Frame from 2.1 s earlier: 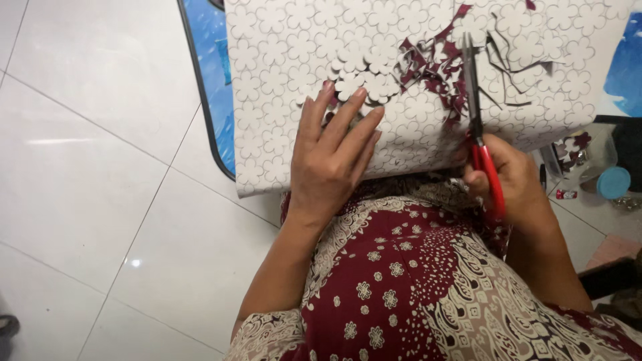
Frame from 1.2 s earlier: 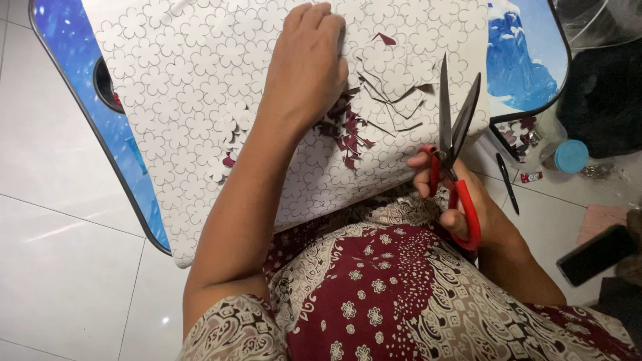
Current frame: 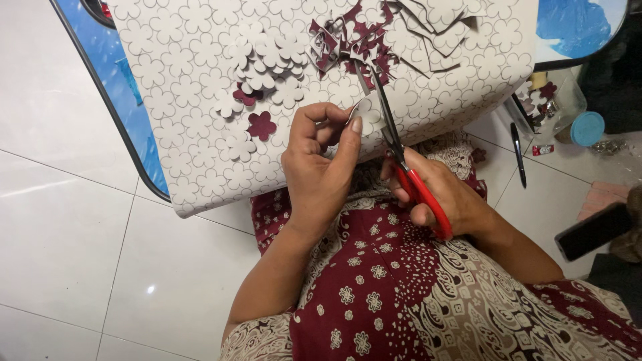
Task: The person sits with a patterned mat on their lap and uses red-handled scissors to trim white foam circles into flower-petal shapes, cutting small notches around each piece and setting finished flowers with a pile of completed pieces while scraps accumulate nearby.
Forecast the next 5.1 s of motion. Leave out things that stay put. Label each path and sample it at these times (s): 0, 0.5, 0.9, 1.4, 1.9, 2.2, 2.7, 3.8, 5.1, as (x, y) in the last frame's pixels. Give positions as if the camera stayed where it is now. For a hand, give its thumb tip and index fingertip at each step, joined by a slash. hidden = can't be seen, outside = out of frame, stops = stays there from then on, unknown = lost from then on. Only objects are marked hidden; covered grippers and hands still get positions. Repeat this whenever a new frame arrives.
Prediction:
red-handled scissors: (396, 152) (388, 149) (385, 162) (384, 161) (382, 170) (377, 166) (382, 157) (393, 123) (391, 114)
white foam piece with flower outline: (361, 114) (348, 103) (298, 88) (296, 94) (290, 107) (297, 104) (290, 104) (365, 81) (354, 67)
white foam square with flower outline: (377, 54) (369, 83) (399, 56) stops
left hand: (354, 122)/(342, 113) (342, 112)/(326, 98) (292, 96)/(271, 72) (291, 102)/(277, 81) (286, 113)/(263, 86) (295, 113)/(274, 86) (287, 109)/(274, 79) (364, 94)/(345, 62) (356, 78)/(329, 35)
right hand: (423, 216)/(388, 177) (388, 182)/(397, 182) (389, 187)/(397, 192) (390, 195)/(395, 193) (386, 208)/(382, 189) (382, 210)/(384, 195) (381, 208)/(373, 181) (420, 181)/(370, 135) (423, 161)/(383, 147)

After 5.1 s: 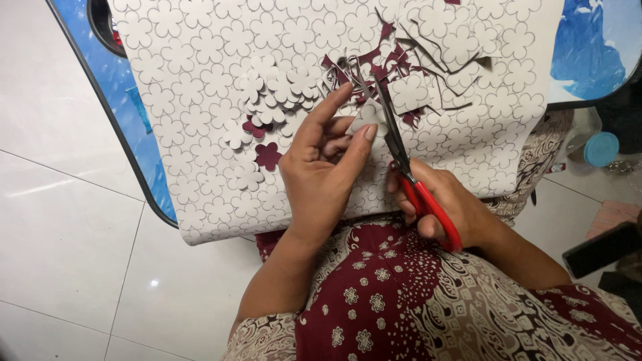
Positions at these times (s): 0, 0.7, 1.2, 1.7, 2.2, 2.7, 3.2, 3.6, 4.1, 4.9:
red-handled scissors: (402, 165) (409, 177) (407, 183) (416, 173) (415, 178) (416, 176) (420, 179) (428, 182) (425, 179) (420, 177)
white foam piece with flower outline: (367, 121) (374, 142) (368, 145) (394, 145) (397, 151) (400, 153) (404, 155) (410, 163) (401, 158) (381, 145)
left hand: (369, 131)/(344, 88) (378, 149)/(332, 81) (371, 155)/(326, 76) (388, 153)/(368, 104) (399, 163)/(385, 135) (400, 165)/(391, 142) (404, 155)/(395, 134) (412, 165)/(402, 136) (398, 159)/(387, 128) (386, 142)/(360, 102)
right hand: (435, 230)/(392, 190) (439, 248)/(403, 199) (441, 253)/(419, 208) (459, 241)/(394, 191) (462, 245)/(385, 181) (444, 242)/(394, 189) (461, 244)/(398, 185) (475, 254)/(400, 186) (469, 247)/(411, 201) (460, 240)/(419, 209)

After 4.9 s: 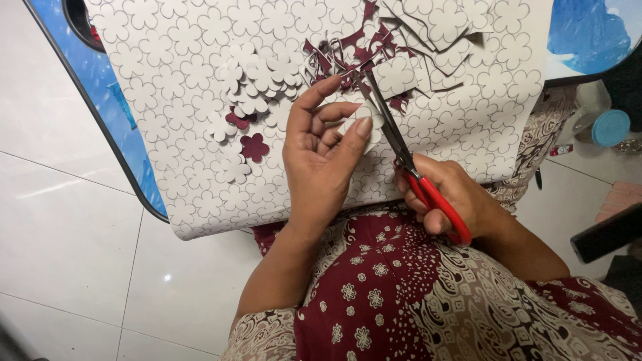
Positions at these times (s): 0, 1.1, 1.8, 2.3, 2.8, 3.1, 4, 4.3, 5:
red-handled scissors: (405, 160) (414, 163) (416, 160) (419, 163) (418, 167) (415, 168) (425, 161) (420, 159) (419, 158)
white foam piece with flower outline: (361, 127) (380, 134) (381, 120) (388, 128) (379, 123) (370, 123) (409, 129) (402, 130) (403, 129)
left hand: (365, 124)/(338, 83) (391, 141)/(361, 84) (386, 129)/(335, 72) (393, 139)/(353, 74) (381, 134)/(336, 71) (374, 129)/(327, 68) (409, 143)/(399, 122) (404, 142)/(394, 124) (405, 137)/(393, 115)
right hand: (443, 223)/(408, 194) (450, 237)/(400, 180) (445, 228)/(410, 184) (451, 234)/(399, 169) (449, 241)/(417, 191) (447, 241)/(428, 197) (462, 231)/(394, 162) (459, 228)/(390, 158) (442, 227)/(401, 173)

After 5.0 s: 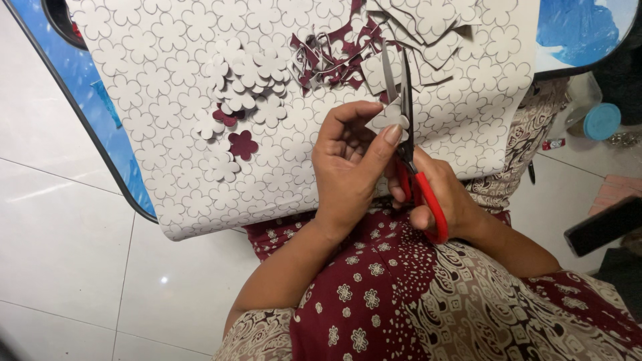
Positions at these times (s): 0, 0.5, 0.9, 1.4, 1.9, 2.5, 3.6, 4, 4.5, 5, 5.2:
red-handled scissors: (406, 152) (414, 157) (412, 158) (407, 160) (405, 160) (404, 161) stops
white foam piece with flower outline: (389, 123) (396, 139) (389, 137) (373, 133) (367, 128) (362, 125) (371, 123) (372, 128) (371, 129) (367, 123) (363, 121)
left hand: (391, 132)/(379, 110) (399, 141)/(384, 108) (389, 140)/(373, 104) (367, 132)/(352, 97) (361, 126)/(345, 94) (357, 122)/(341, 92) (373, 138)/(346, 78) (375, 142)/(354, 85) (374, 140)/(354, 86) (366, 132)/(339, 81) (362, 129)/(335, 81)
right hand: (428, 222)/(390, 169) (456, 227)/(388, 158) (456, 225)/(388, 172) (449, 225)/(400, 186) (447, 226)/(412, 194) (435, 226)/(415, 194) (436, 232)/(389, 173) (439, 235)/(395, 178) (433, 235)/(400, 180) (438, 239)/(412, 191) (433, 239)/(416, 192)

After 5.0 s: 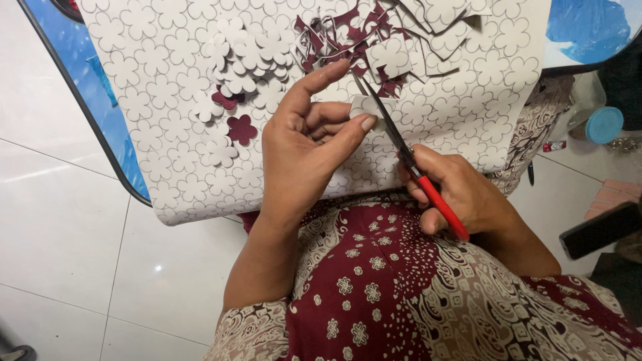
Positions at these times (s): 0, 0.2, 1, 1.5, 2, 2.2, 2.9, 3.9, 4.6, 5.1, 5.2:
white foam piece with flower outline: (368, 110) (364, 108) (384, 110) (395, 116) (388, 114) (392, 117) (391, 126) (382, 130) (381, 129) (376, 127) (376, 127)
left hand: (366, 120)/(341, 65) (362, 117)/(337, 65) (384, 120)/(375, 96) (400, 129)/(388, 115) (391, 122)/(381, 102) (393, 119)/(381, 96) (392, 127)/(380, 98) (378, 128)/(378, 107) (379, 127)/(378, 108) (374, 122)/(370, 100) (374, 122)/(370, 100)
right hand: (434, 231)/(409, 183) (429, 231)/(414, 184) (441, 217)/(392, 166) (440, 214)/(390, 154) (435, 215)/(399, 171) (446, 218)/(392, 152) (448, 223)/(396, 162) (441, 225)/(393, 163) (433, 225)/(394, 167) (435, 229)/(403, 176) (436, 228)/(405, 179)

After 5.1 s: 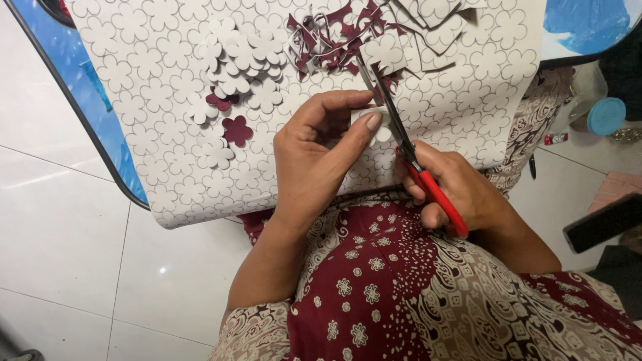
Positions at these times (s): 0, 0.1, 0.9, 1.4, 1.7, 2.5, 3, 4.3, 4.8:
red-handled scissors: (407, 150) (408, 150) (435, 133) (442, 103) (432, 90) (439, 65) (441, 76) (440, 70) (431, 70)
white foam piece with flower outline: (372, 123) (372, 123) (401, 90) (402, 52) (385, 29) (407, 3) (399, 7) (419, 31) (409, 32)
left hand: (370, 118)/(366, 97) (370, 118)/(366, 97) (410, 104)/(390, 50) (413, 70)/outside (387, 44)/outside (407, 17)/outside (399, 16)/outside (423, 39)/outside (414, 36)/outside
right hand: (434, 225)/(402, 173) (436, 224)/(404, 175) (475, 225)/(402, 135) (501, 188)/(414, 133) (485, 166)/(422, 134) (495, 137)/(408, 99) (494, 157)/(433, 125) (505, 144)/(406, 112) (483, 140)/(407, 119)

